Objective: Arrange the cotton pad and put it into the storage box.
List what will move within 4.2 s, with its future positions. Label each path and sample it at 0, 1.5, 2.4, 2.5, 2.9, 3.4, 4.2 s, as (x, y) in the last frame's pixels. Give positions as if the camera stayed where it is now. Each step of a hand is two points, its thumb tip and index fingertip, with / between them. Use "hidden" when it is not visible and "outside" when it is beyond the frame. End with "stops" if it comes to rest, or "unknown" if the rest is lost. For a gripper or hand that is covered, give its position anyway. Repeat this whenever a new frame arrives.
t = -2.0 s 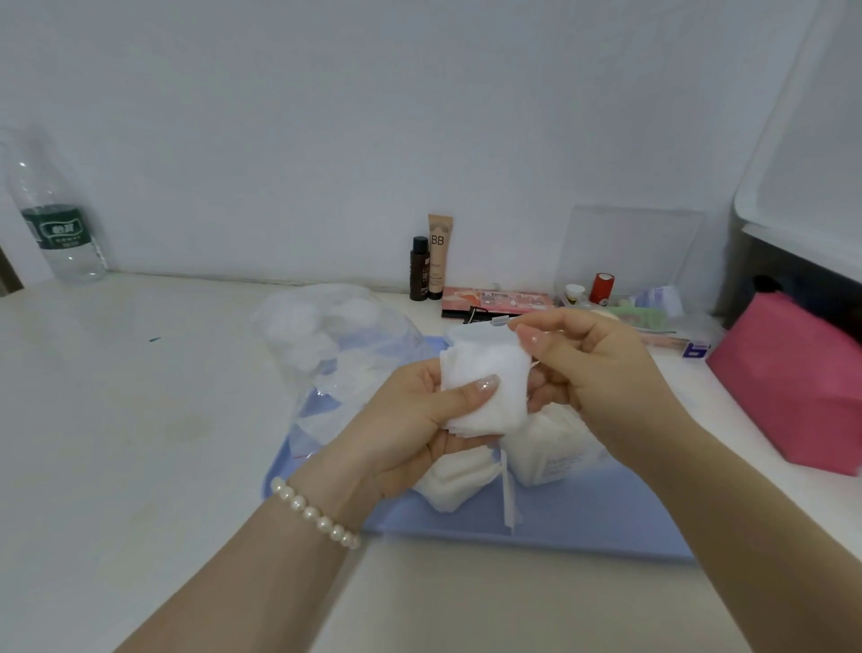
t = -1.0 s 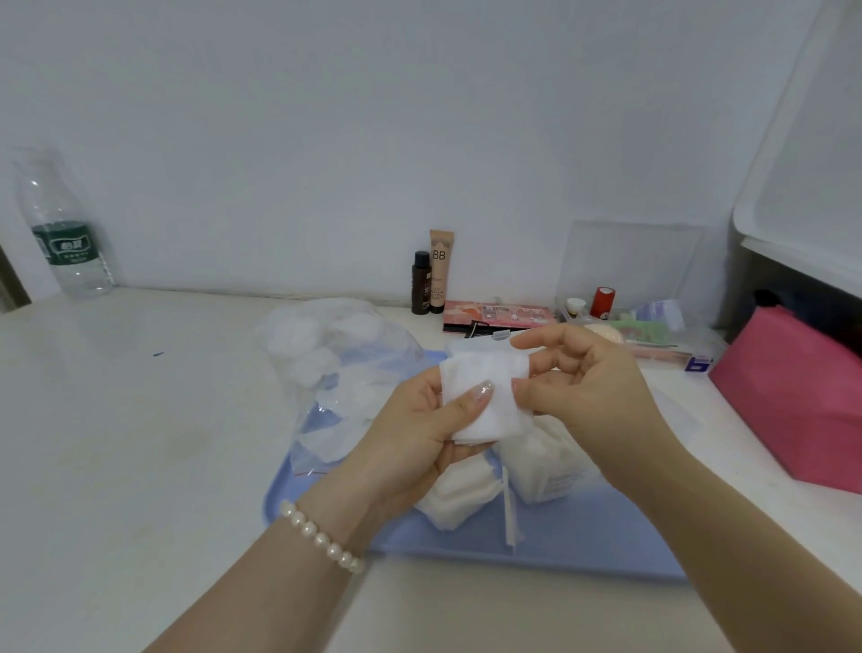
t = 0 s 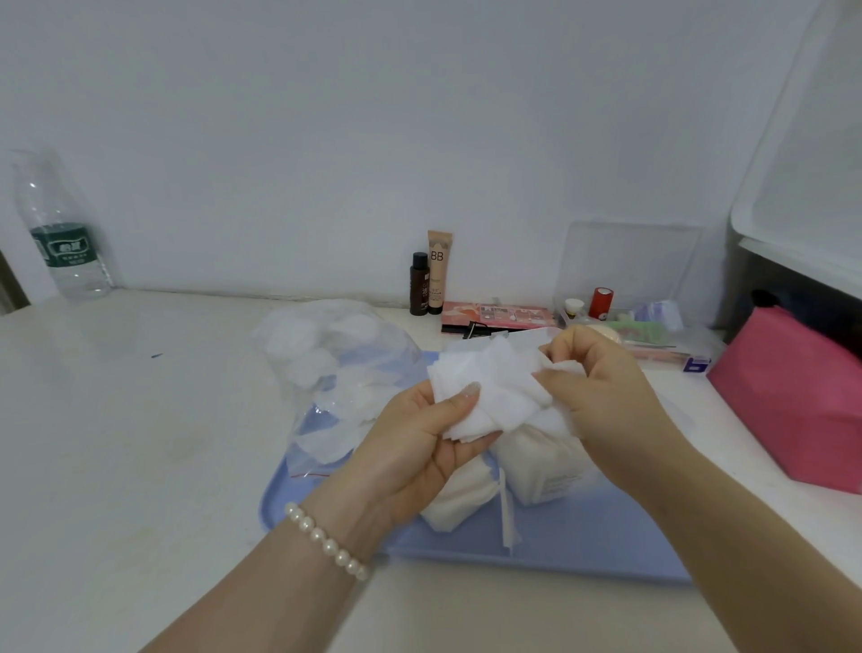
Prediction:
stack of white cotton pads: (493, 390) (473, 396) (499, 412) (500, 413) (504, 409) (510, 417) (415, 361)
white square cotton pad: hidden hidden hidden hidden (465, 505) (465, 505) (435, 480)
left hand: (482, 387)/(498, 375) (479, 384)/(496, 378) (499, 414)/(522, 407) (504, 420)/(525, 407) (476, 369)/(525, 386) (533, 450)/(533, 412) (423, 343)/(435, 346)
right hand: (533, 377)/(549, 370) (494, 368)/(504, 382) (480, 402)/(517, 355) (477, 402)/(511, 365) (481, 390)/(514, 382) (515, 345)/(537, 359) (457, 469)/(470, 489)

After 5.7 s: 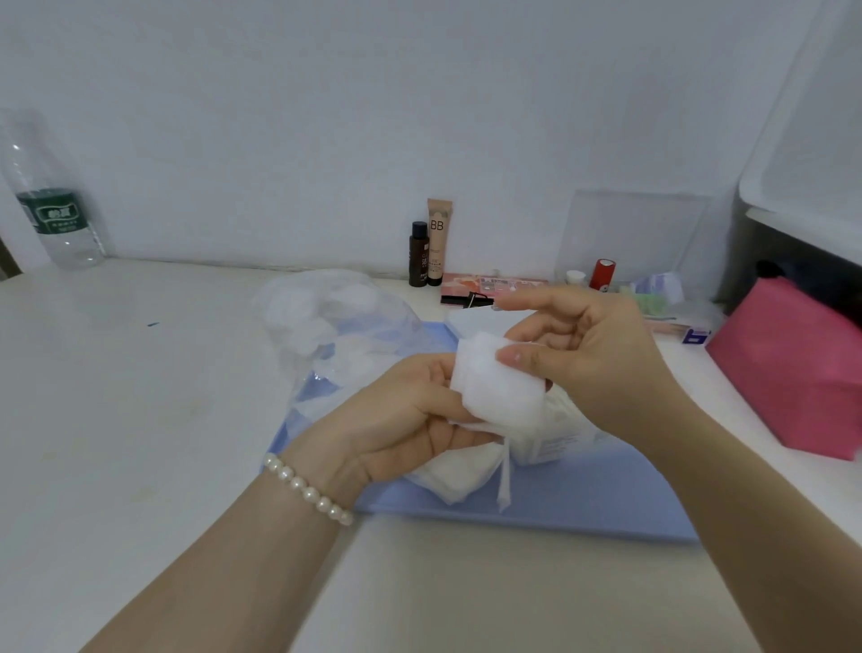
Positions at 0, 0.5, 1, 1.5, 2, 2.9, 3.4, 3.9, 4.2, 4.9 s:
stack of white cotton pads: (496, 382) (447, 344) (417, 325) (419, 327) (423, 328) (418, 328) (472, 354) (454, 344) (433, 334) (468, 362)
narrow folded cotton pad: (505, 478) (505, 478) (505, 478) (505, 478) (505, 478) (505, 478) (505, 478) (505, 478) (505, 478) (487, 359)
white square cotton pad: (458, 469) (458, 469) (436, 448) (444, 454) (430, 460) (468, 370) (479, 353) (458, 345) hidden hidden
left hand: (491, 423)/(523, 384) (461, 343)/(475, 333) (424, 321)/(434, 313) (426, 323)/(438, 315) (431, 326)/(443, 316) (431, 337)/(443, 320) (462, 346)/(496, 330) (459, 326)/(473, 322) (438, 316)/(450, 317) (470, 339)/(493, 342)
right hand: (499, 354)/(496, 302) (513, 328)/(502, 308) (490, 478)/(492, 483) (461, 448)/(443, 445) (433, 490)/(483, 490) (478, 364)/(472, 363) (481, 352)/(494, 340) (480, 344)/(504, 337) (519, 463)/(474, 457) (494, 349)/(502, 367)

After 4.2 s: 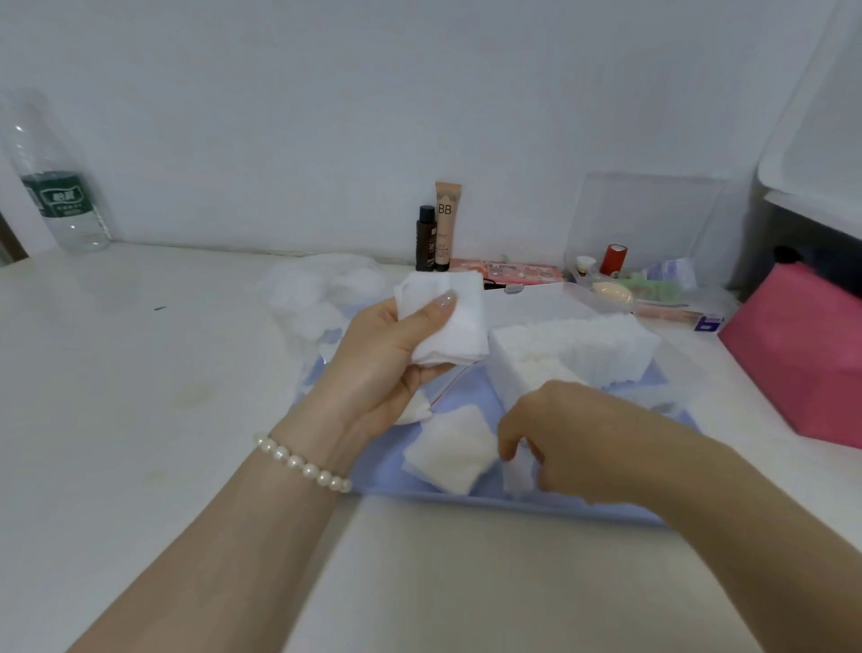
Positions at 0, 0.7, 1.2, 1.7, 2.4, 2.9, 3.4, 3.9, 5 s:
stack of white cotton pads: (443, 318) (478, 346) (486, 348) (488, 351) (497, 350) (495, 350) (490, 351) (485, 347) (432, 310)
narrow folded cotton pad: (519, 471) (501, 341) (509, 343) (494, 347) hidden hidden hidden hidden hidden
left hand: (448, 299)/(460, 301) (480, 322)/(503, 326) (480, 333)/(500, 323) (475, 308)/(521, 334) (519, 355)/(546, 350) (497, 338)/(537, 343) (475, 356)/(510, 342) (508, 323)/(531, 339) (431, 292)/(451, 297)
right hand: (528, 449)/(483, 442) (506, 332)/(514, 351) (518, 329)/(533, 345) (498, 335)/(500, 350) (501, 323)/(505, 342) (504, 321)/(509, 342) (508, 323)/(515, 347) (516, 329)/(523, 346) (497, 457)/(452, 453)

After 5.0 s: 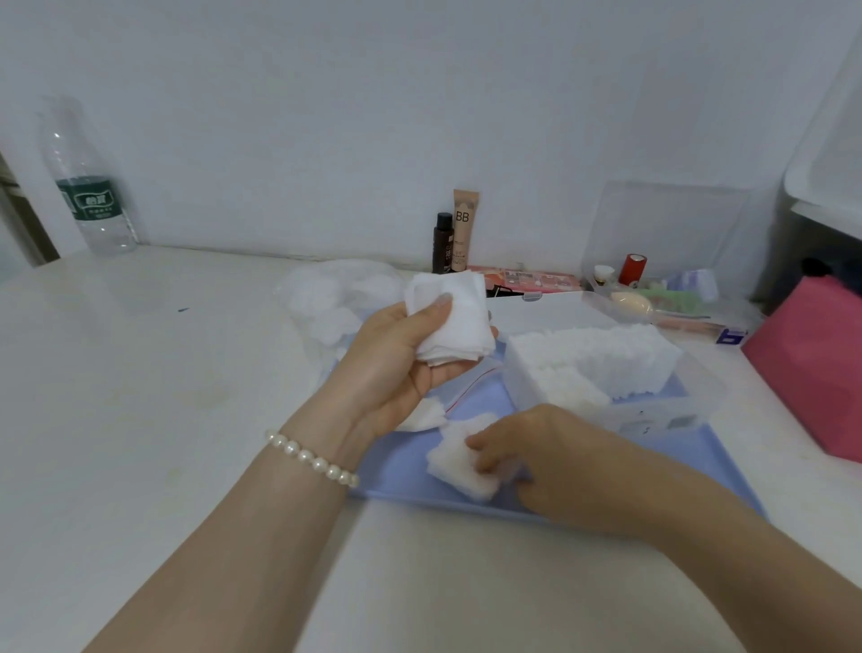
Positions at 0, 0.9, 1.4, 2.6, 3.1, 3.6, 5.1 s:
stack of white cotton pads: (451, 318) (453, 319) (458, 330) (442, 308) (457, 326) (513, 360) (508, 322)
small pile of cotton pads: (466, 456) (466, 463) (520, 343) hidden hidden hidden hidden
white square cotton pad: hidden hidden (487, 445) (475, 449) (527, 367) (517, 358) hidden
left hand: (451, 300)/(470, 305) (451, 302)/(471, 307) (470, 316)/(489, 314) (451, 285)/(463, 289) (475, 318)/(484, 309) (494, 322)/(536, 339) (543, 336)/(510, 307)
right hand: (514, 467)/(468, 461) (457, 463)/(488, 441) (520, 345)/(515, 347) (485, 448)/(473, 434) (531, 380)/(527, 338) (522, 327)/(539, 327) (559, 284)/(552, 344)

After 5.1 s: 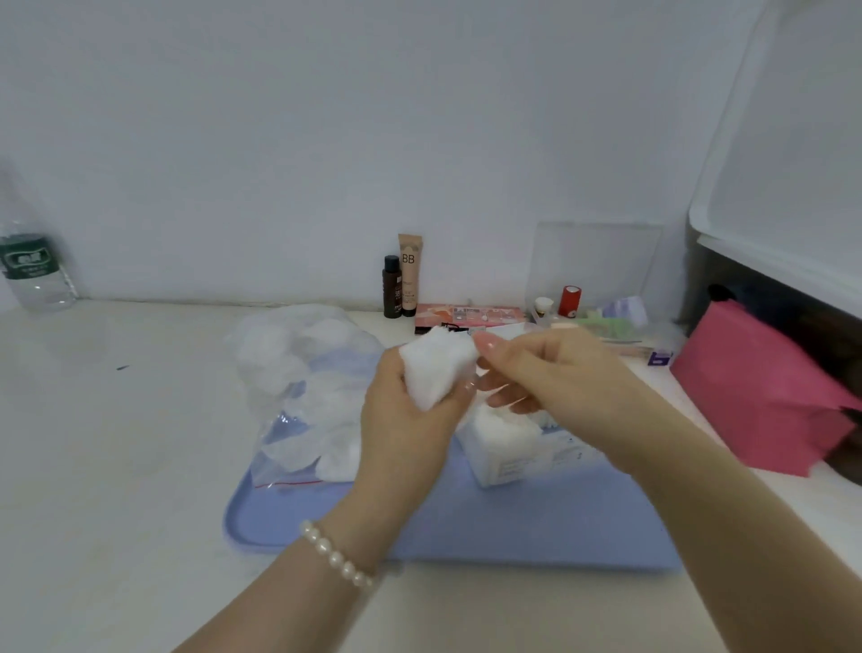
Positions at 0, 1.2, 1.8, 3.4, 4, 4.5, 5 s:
stack of white cotton pads: (438, 366) (577, 388) (570, 397) (552, 410) (544, 449) stops
clear zip bag of cotton: (307, 392) (307, 392) (307, 392) (307, 392) (295, 375) (309, 374) (301, 372)
left hand: (471, 377)/(438, 352) (538, 457)/(544, 421) (535, 450)/(530, 421) (553, 458)/(520, 371) (358, 452)/(351, 473) (329, 446)/(355, 406) (259, 476)/(291, 386)
right hand: (470, 333)/(476, 386) (549, 359)/(570, 370) (554, 402)/(562, 377) (549, 407)/(568, 429) (407, 439)/(405, 440) (291, 449)/(310, 380) (339, 447)/(327, 442)

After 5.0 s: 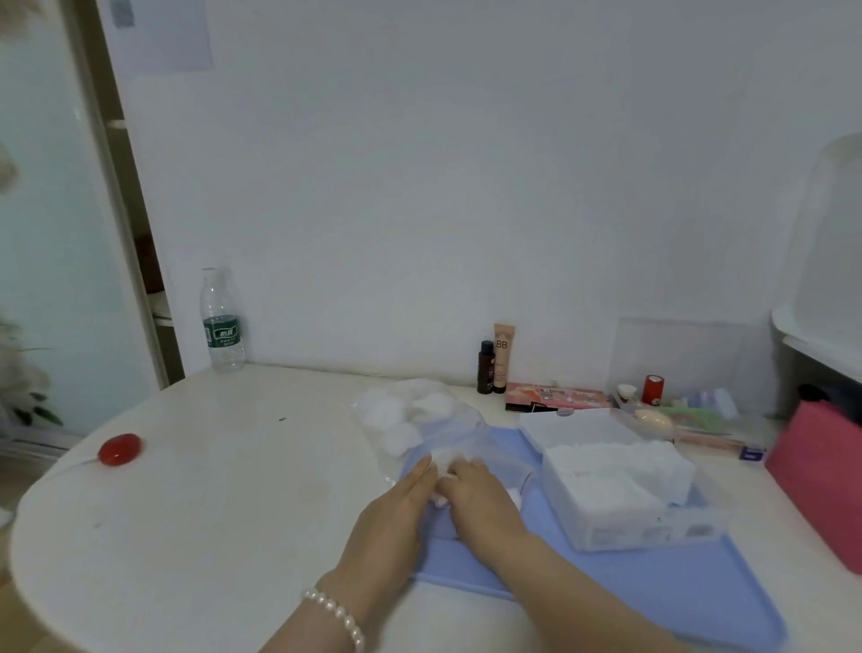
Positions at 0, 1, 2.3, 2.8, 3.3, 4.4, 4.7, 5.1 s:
thin stack of cotton pads: hidden (553, 556) (479, 457) (473, 457) (504, 484) (466, 461) (467, 463) (490, 477)
white square cotton pad: hidden hidden (507, 542) (503, 542) (553, 475) (510, 456) (508, 456) (532, 483)
white square cotton pad: hidden (511, 556) (511, 556) (511, 556) (511, 556) (501, 538) (522, 519) (545, 452)
left hand: (398, 514)/(423, 445) (466, 548)/(497, 504) (493, 460)/(506, 444) (482, 481)/(502, 446) (523, 468)/(537, 465) (474, 448)/(494, 446) (479, 452)/(495, 453) (506, 462)/(517, 458)
right hand: (450, 501)/(440, 497) (556, 550)/(509, 506) (534, 493)/(532, 488) (504, 544)/(505, 520) (549, 455)/(551, 444) (504, 540)/(502, 537) (536, 506)/(510, 508) (548, 460)/(534, 449)

